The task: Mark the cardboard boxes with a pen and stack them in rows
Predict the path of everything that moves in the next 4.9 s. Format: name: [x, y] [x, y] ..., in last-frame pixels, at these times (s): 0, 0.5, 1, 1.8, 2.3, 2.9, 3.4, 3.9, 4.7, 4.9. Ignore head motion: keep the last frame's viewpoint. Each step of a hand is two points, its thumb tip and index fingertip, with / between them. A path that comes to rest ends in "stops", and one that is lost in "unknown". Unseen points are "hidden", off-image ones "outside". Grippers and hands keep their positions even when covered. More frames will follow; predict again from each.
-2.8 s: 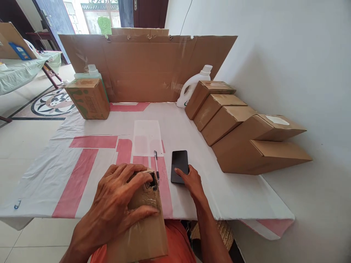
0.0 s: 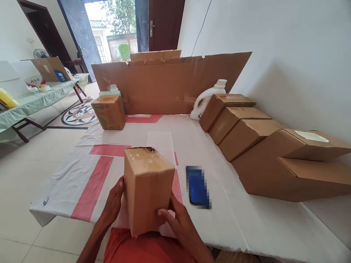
taped brown cardboard box: [148, 188] [133, 179] [130, 176] [105, 125] stops
flat cardboard box with printed text: [310, 179] [310, 179] [310, 179] [310, 179] [310, 179] [270, 176] [191, 146] [139, 157] [137, 164] [145, 169]
left hand: [129, 183]/[133, 174] [110, 181]/[116, 177] [111, 197]/[118, 184] [98, 126]/[101, 129] unknown
right hand: [156, 206]/[154, 189] [161, 183]/[149, 180] [144, 187]/[148, 170] [111, 136]/[117, 128] [228, 164]/[228, 162] [322, 196]/[288, 184] [207, 164]/[206, 155] [155, 171]/[156, 161] [153, 172]/[154, 162] [164, 165]/[161, 163]

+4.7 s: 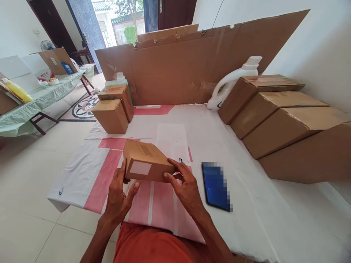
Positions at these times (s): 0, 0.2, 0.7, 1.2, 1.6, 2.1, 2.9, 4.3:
flat cardboard box with printed text: [148, 162] [157, 170] [157, 199] [167, 216] [168, 216] [170, 213] [169, 211] [174, 210]
black and clear pen: [181, 161] [181, 161] [181, 161] [181, 161] [181, 161] [181, 161] [222, 169] [191, 160]
left hand: [136, 179]/[126, 159] [134, 179]/[133, 171] [135, 172]/[133, 174] [150, 185]/[146, 191] [155, 180]/[157, 171] [158, 185]/[155, 170] [159, 196]/[149, 172] [164, 194]/[154, 171]
right hand: [166, 172]/[167, 160] [180, 166]/[176, 163] [172, 171]/[173, 159] [179, 183]/[182, 183] [163, 178]/[164, 177] [191, 174]/[189, 175] [204, 168]/[206, 172] [193, 164]/[196, 167]

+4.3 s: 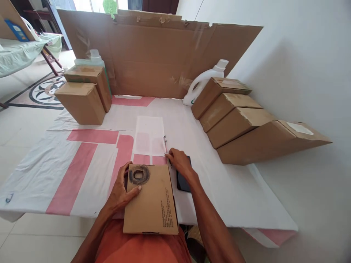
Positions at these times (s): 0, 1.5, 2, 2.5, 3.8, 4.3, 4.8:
flat cardboard box with printed text: [150, 199] [145, 206] [150, 202] [153, 196] [91, 136] [70, 113] [76, 116]
black smartphone: [184, 175] [154, 186] [169, 169] [189, 171] stops
left hand: [141, 185]/[131, 163] [140, 182]/[133, 163] [140, 184]/[131, 162] [128, 179]/[123, 163] unknown
right hand: [168, 154]/[171, 156] [162, 170]/[147, 173] [180, 158]/[161, 162] [193, 165]/[191, 173] [111, 145]/[110, 136] [81, 128]/[83, 117] [295, 160]/[293, 159]

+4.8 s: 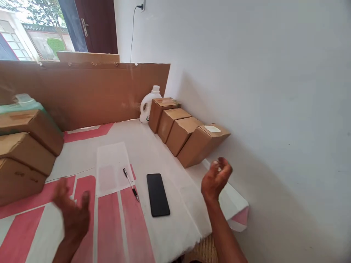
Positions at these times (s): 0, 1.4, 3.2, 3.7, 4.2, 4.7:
long cardboard box with white label: [202, 144] [79, 201] outside outside outside outside
black and clear pen: [131, 184] [131, 184] [131, 184] [131, 184] [127, 184] [141, 180]
left hand: [89, 191]/[63, 179] [52, 250]/[61, 220] [84, 202]/[94, 197] [94, 204]/[101, 197] [101, 214]/[100, 204] [110, 223]/[105, 204]
right hand: [217, 160]/[218, 157] [103, 205]/[97, 200] [106, 210]/[102, 208] [101, 199]/[101, 196] [130, 194]/[132, 193] [116, 192]/[120, 192]

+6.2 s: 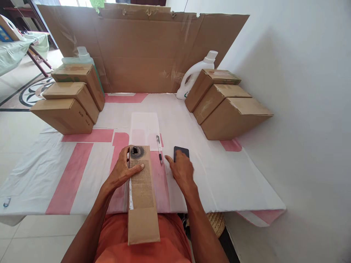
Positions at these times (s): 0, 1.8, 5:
long cardboard box with white label: [141, 194] [141, 197] [63, 126]
black smartphone: [182, 161] [157, 157] [186, 172]
right hand: [168, 157]/[173, 156] [164, 143]/[147, 147] [198, 114]/[203, 114]

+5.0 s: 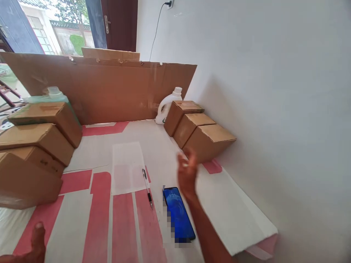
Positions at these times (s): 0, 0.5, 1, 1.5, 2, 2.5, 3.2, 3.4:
wide plain cardboard box: [208, 142] [208, 142] [182, 143] [114, 211] [111, 207] outside outside outside
right hand: [177, 153]/[182, 149] [244, 149]/[226, 146] unknown

